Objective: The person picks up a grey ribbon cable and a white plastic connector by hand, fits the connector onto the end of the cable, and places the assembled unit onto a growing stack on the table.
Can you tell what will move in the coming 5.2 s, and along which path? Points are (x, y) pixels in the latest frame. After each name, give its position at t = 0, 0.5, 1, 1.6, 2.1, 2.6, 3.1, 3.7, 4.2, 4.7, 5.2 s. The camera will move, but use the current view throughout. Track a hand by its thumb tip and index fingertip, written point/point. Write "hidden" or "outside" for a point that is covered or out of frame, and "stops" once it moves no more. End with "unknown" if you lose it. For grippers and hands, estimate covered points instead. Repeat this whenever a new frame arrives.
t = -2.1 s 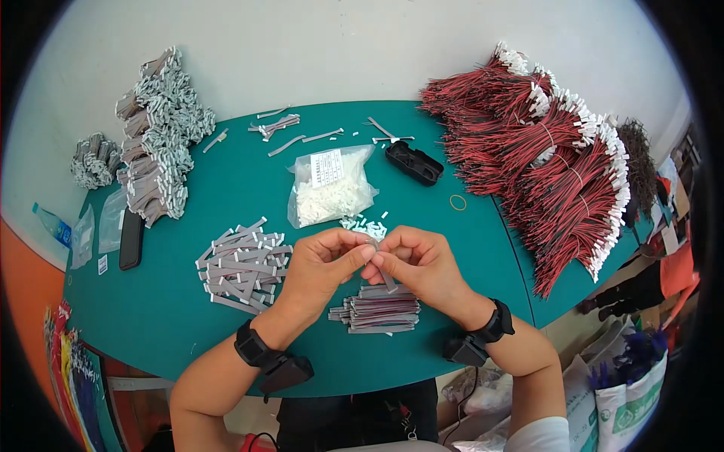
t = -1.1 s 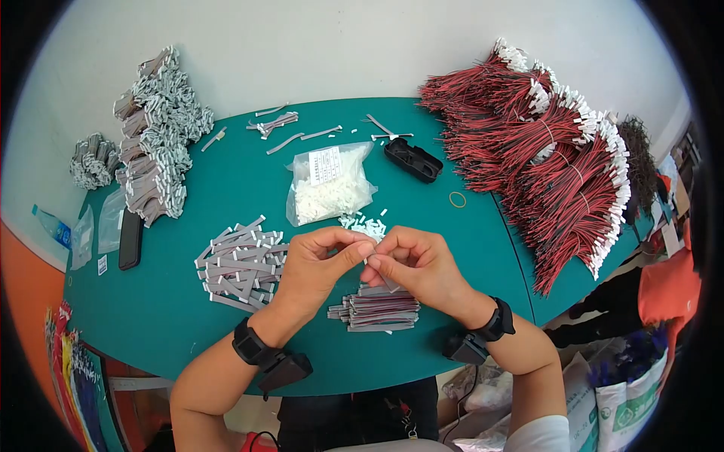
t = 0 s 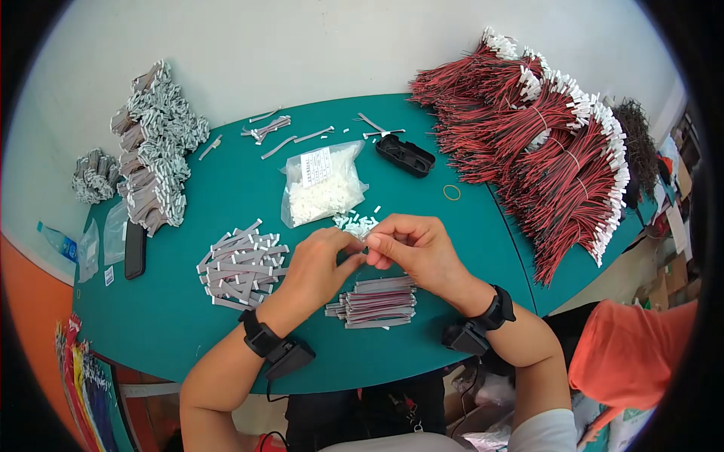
left hand: (361, 260)/(356, 247) (343, 232)/(351, 235) (348, 237)/(357, 237) (352, 242)/(361, 238) (352, 242)/(361, 239) (353, 244)/(362, 240) (354, 247)/(361, 243) (356, 248)/(363, 246) (358, 251)/(365, 245) (360, 251)/(367, 243) (350, 237)/(350, 253)
right hand: (374, 239)/(368, 245) (368, 245)/(364, 251) (366, 251)/(362, 258) (366, 251)/(364, 260) (367, 252)/(365, 261) stops

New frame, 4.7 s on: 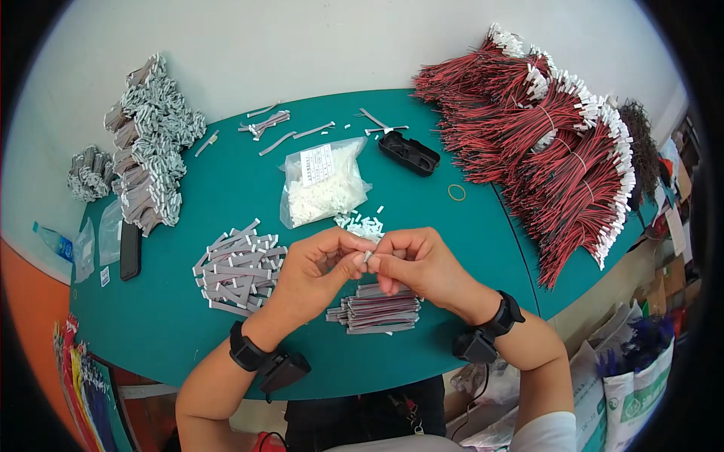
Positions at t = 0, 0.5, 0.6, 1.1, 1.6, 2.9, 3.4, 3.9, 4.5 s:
grey ribbon cable: (384, 259) (382, 258) (380, 258) (384, 263) (386, 266) (232, 250) hidden hidden hidden
left hand: (364, 257)/(371, 249) (354, 243)/(353, 258) (359, 250)/(349, 265) (366, 258)/(352, 276) (370, 262)/(352, 280) (225, 257)/(220, 260) (351, 259)/(350, 253) (357, 276)/(359, 273) (350, 291)/(354, 286)
right hand: (372, 260)/(375, 272) (372, 259)/(374, 268) (371, 262)/(373, 270) (372, 270)/(375, 283) (372, 271)/(379, 283) (380, 299)/(385, 293) (381, 298)/(385, 294) (380, 301)/(385, 295) (379, 292)/(387, 288)

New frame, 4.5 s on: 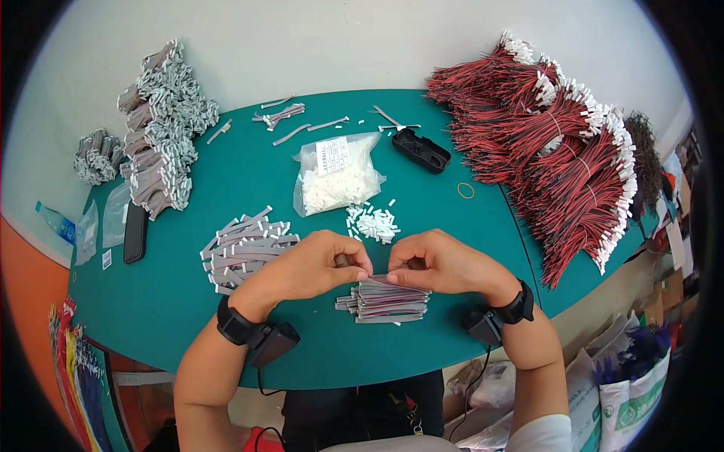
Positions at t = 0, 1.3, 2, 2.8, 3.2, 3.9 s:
grey ribbon cable: (388, 279) (391, 293) (389, 260) stops
left hand: (363, 278)/(366, 274) (368, 279)/(378, 276) (383, 251)/(380, 245) (381, 245)/(377, 241) (378, 242)/(376, 239) (375, 242)/(376, 236)
right hand: (392, 280)/(399, 276) (394, 279)/(399, 278) (392, 259)/(390, 260) stops

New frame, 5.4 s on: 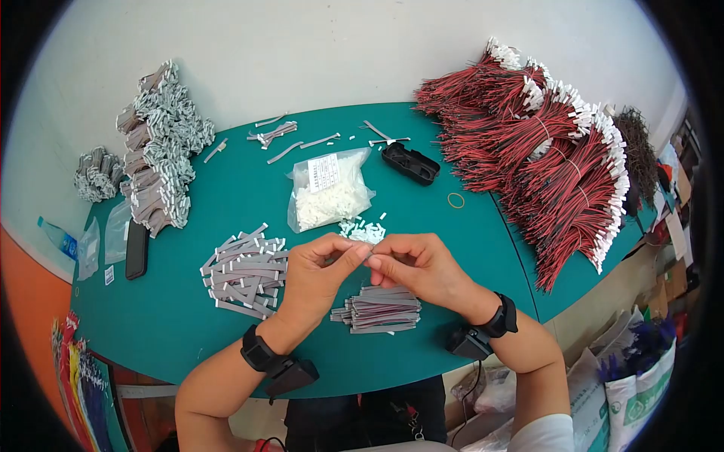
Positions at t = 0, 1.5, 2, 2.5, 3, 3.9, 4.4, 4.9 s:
white plastic connector: hidden (363, 248) (365, 255) (367, 258) stops

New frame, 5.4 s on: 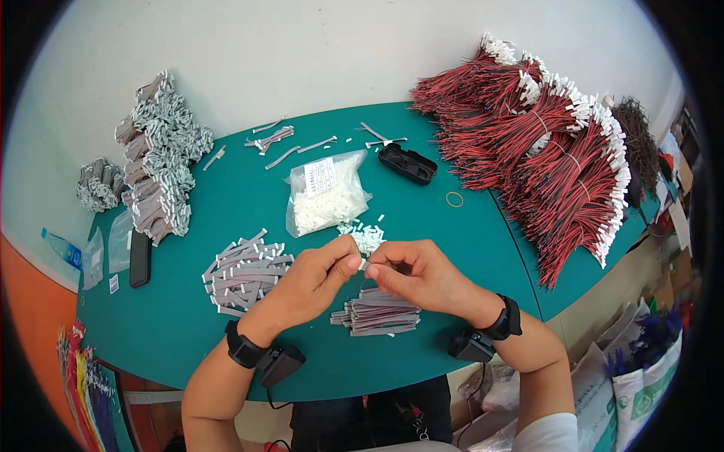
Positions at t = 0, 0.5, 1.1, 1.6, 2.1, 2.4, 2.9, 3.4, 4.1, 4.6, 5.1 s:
grey ribbon cable: (379, 264) (381, 268) (383, 271) (381, 265) (364, 267) (378, 236) (384, 264) (382, 274) (380, 272) (382, 277) (380, 267)
white plastic connector: (363, 263) (364, 267) (366, 269) (366, 263) (398, 234) (418, 215) (396, 294) (397, 295) hidden hidden hidden
left hand: (360, 258)/(348, 272) (363, 265)/(349, 276) (365, 266)/(354, 281) (364, 260)/(354, 279) (361, 258)/(347, 277) (358, 253)/(360, 263) (369, 258)/(371, 248) (363, 255)/(365, 249) stops
right hand: (372, 272)/(374, 281) (373, 274)/(376, 283) (370, 276)/(375, 285) (373, 273)/(377, 285) (373, 270)/(376, 284) (401, 226)/(399, 231) (379, 252)/(378, 262) (372, 261)/(364, 269) stops

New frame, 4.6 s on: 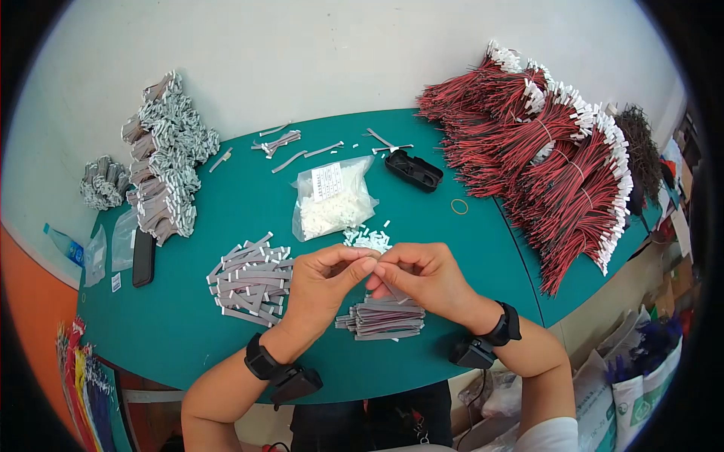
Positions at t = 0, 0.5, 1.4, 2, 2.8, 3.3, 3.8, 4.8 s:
grey ribbon cable: (389, 282) (387, 273) (391, 262) (391, 263) (387, 267) stops
white plastic connector: hidden hidden (349, 255) (350, 254) (363, 257) (367, 263) (370, 266) hidden
left hand: (372, 262)/(374, 257) (370, 258)/(375, 259) (345, 258)/(343, 249) (347, 261)/(343, 255) (356, 257)/(363, 251) (362, 261)/(369, 254) (364, 263)/(370, 257) unknown

